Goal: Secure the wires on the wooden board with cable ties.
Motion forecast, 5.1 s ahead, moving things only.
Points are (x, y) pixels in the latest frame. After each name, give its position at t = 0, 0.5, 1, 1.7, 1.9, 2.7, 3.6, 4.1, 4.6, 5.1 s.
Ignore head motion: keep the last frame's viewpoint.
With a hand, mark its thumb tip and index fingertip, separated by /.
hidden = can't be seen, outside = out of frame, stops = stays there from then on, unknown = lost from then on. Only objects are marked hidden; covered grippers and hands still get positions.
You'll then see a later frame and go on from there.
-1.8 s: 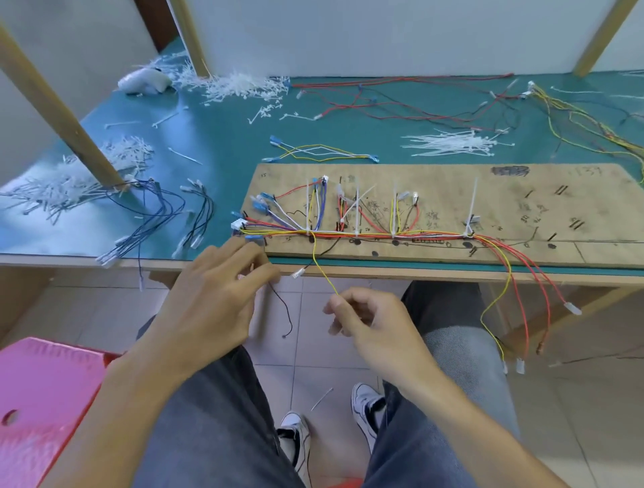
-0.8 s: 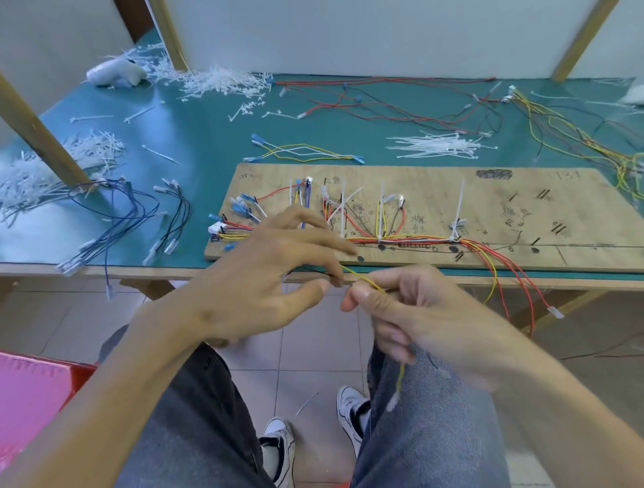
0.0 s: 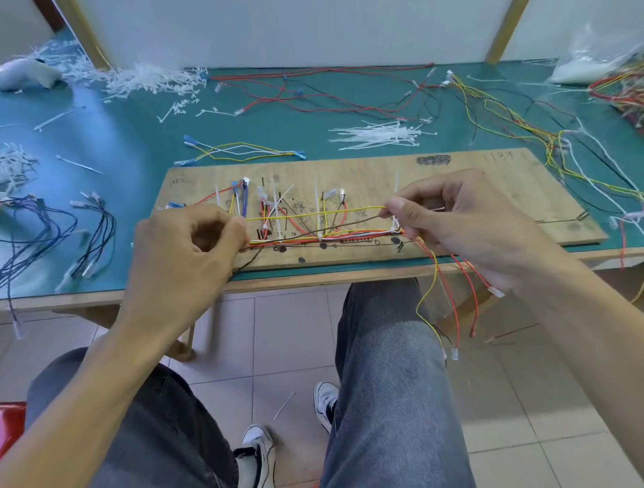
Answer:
multicolored wire harness: (292, 239) (297, 238) (297, 238) (296, 239) (295, 240) (302, 240) (297, 240) (304, 240) stops
left hand: (238, 220)/(247, 235) (265, 244)/(265, 245) (271, 260)/(275, 260) (271, 240)/(269, 258) (260, 244)/(261, 259) (293, 257)/(281, 268) (275, 242)/(275, 252) (299, 251)/(291, 262) (302, 250)/(281, 259) (301, 248)/(278, 254)
right hand: (390, 201)/(384, 217) (401, 215)/(402, 225) (407, 237)/(402, 238) (410, 236)/(398, 229) (409, 242)/(396, 232) (399, 247)/(394, 242) (399, 249)/(396, 237) (399, 251)/(396, 237) (397, 256)/(404, 247) (411, 139)/(416, 143)

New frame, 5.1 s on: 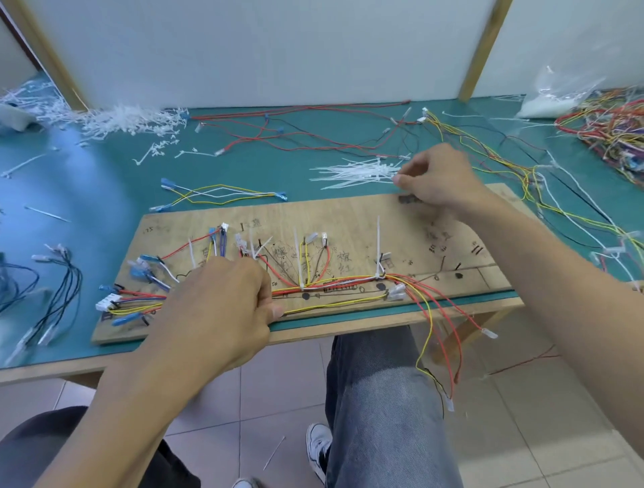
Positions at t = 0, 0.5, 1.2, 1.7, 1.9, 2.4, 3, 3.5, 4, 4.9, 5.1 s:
multicolored wire harness: (286, 291) (288, 290) (288, 289) (281, 294) (276, 294) (290, 292) (293, 291) (289, 292) (292, 289) (273, 293) (271, 295)
white cable tie: hidden (387, 176) (303, 285) (273, 285) (280, 315) (280, 314) (280, 298) (283, 298) (285, 298) (279, 294) (277, 296)
left hand: (282, 299)/(257, 308) (282, 299)/(260, 302) (281, 298)/(262, 302) (279, 307)/(261, 316) (276, 298)/(267, 300) (281, 293)/(279, 307) (285, 298)/(283, 311) (282, 303)/(290, 302) (284, 303)/(294, 301) (286, 304)/(295, 314) (288, 307)/(298, 312)
right hand: (391, 179)/(396, 182) (396, 174)/(401, 171) (342, 242)/(355, 204) (274, 248)/(286, 228) (271, 280)/(276, 258) (313, 325)/(293, 321) (285, 324)/(277, 327) (279, 308)/(278, 338) (280, 308)/(283, 335) (280, 302)/(279, 299) (282, 303)/(282, 303)

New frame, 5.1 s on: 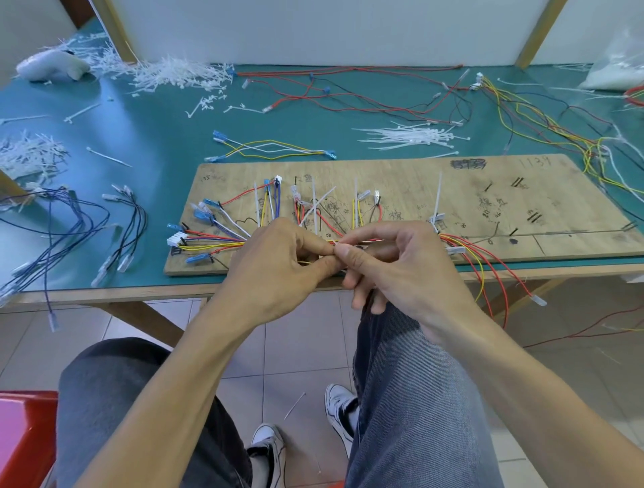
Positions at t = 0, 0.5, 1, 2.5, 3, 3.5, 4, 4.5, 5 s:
wooden board: (402, 211) (402, 211) (402, 211) (402, 211) (402, 211) (402, 211) (412, 203) (413, 201) (373, 205)
multicolored wire harness: (332, 241) (332, 250) (337, 252) (338, 245) (322, 248) (329, 242) (329, 242) (326, 242) (280, 249)
white cable tie: (335, 244) (337, 250) (341, 254) (341, 230) (353, 230) (337, 235) stops
left hand: (348, 253)/(356, 260) (342, 265)/(356, 247) (343, 225)/(338, 233) (340, 209)/(338, 218) (358, 232)/(348, 234) (295, 248)/(293, 240) (271, 243)/(292, 235) (268, 237)/(290, 231) (208, 248)/(232, 242)
right hand: (342, 250)/(341, 250) (340, 248)/(349, 249) (338, 241)/(347, 246) (337, 260)/(344, 264) (337, 267)/(347, 255) (429, 213)/(432, 203) (432, 219)/(433, 217) (439, 220)/(436, 220) (403, 224)/(396, 226)

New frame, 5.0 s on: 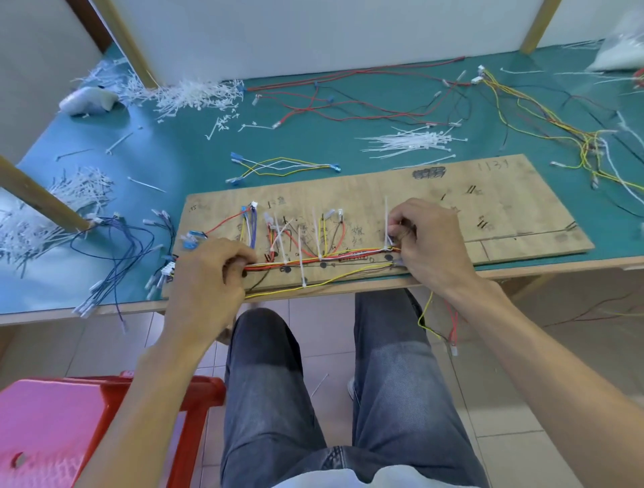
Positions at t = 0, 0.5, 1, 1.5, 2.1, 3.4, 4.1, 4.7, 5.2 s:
wooden board: (370, 221) (341, 228) stops
multicolored wire harness: (294, 263) (272, 262) (261, 265) (266, 263) (279, 260) stops
left hand: (235, 265)/(254, 259) (216, 256)/(236, 243) (363, 271)/(358, 264) (355, 272)/(360, 270) (396, 274)/(403, 254) (420, 275)/(418, 247) (421, 273)/(421, 246) (409, 259)/(419, 236) (402, 270)/(408, 264)
right hand: (400, 233)/(392, 236) (366, 228)/(370, 225) (394, 289)/(412, 278) (423, 266)/(425, 273) (458, 242)/(466, 266) (533, 221)/(543, 218) (544, 229)/(537, 216) (441, 292)/(460, 294) (459, 293)/(453, 290)

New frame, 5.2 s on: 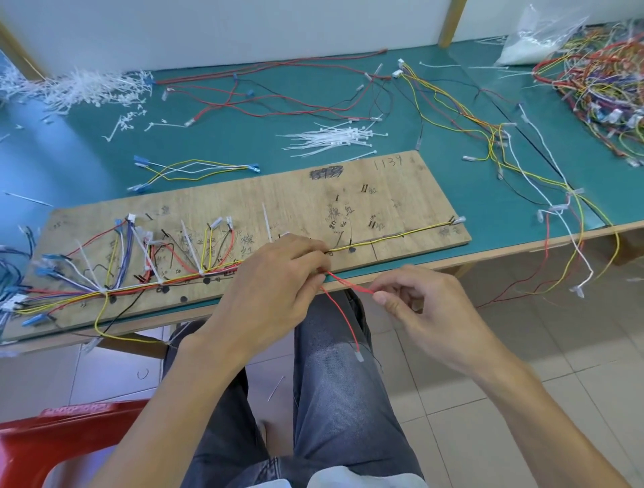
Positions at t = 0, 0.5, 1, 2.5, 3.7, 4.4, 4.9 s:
left hand: (319, 276)/(326, 269) (315, 263)/(321, 261) (319, 287)/(338, 260) (341, 275)/(343, 251) (338, 276)/(340, 246) (336, 277)/(339, 247) (322, 283)/(341, 254)
right hand: (377, 294)/(370, 291) (390, 271)/(384, 283) (387, 239)/(386, 246) (364, 209)/(370, 207) (382, 180)/(384, 174) (356, 180)/(366, 176) (347, 249)/(367, 270)

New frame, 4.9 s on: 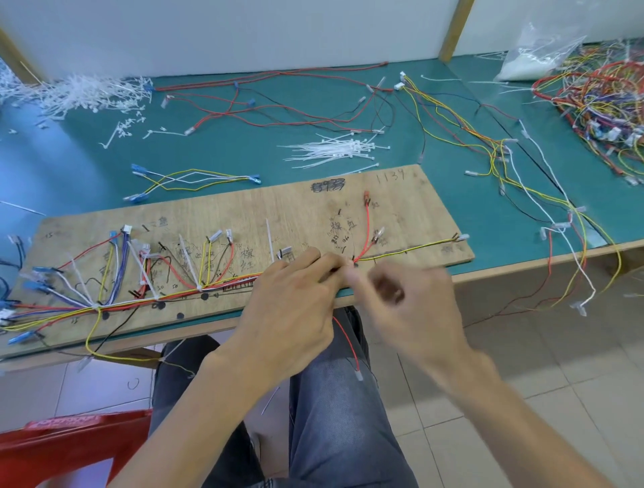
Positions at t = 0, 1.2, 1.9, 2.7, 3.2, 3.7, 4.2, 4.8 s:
left hand: (324, 300)/(343, 269) (321, 307)/(340, 257) (319, 313)/(337, 257) (324, 309)/(340, 260) (323, 305)/(335, 277) (323, 305)/(338, 263) (320, 309)/(341, 261) (319, 311)/(353, 258)
right hand: (351, 267)/(371, 288) (407, 218)/(402, 228) (336, 195)/(342, 203) (325, 210)/(336, 197) (353, 267)/(343, 257) (364, 317)/(359, 316) (374, 306)/(374, 316) (456, 239)/(452, 240)

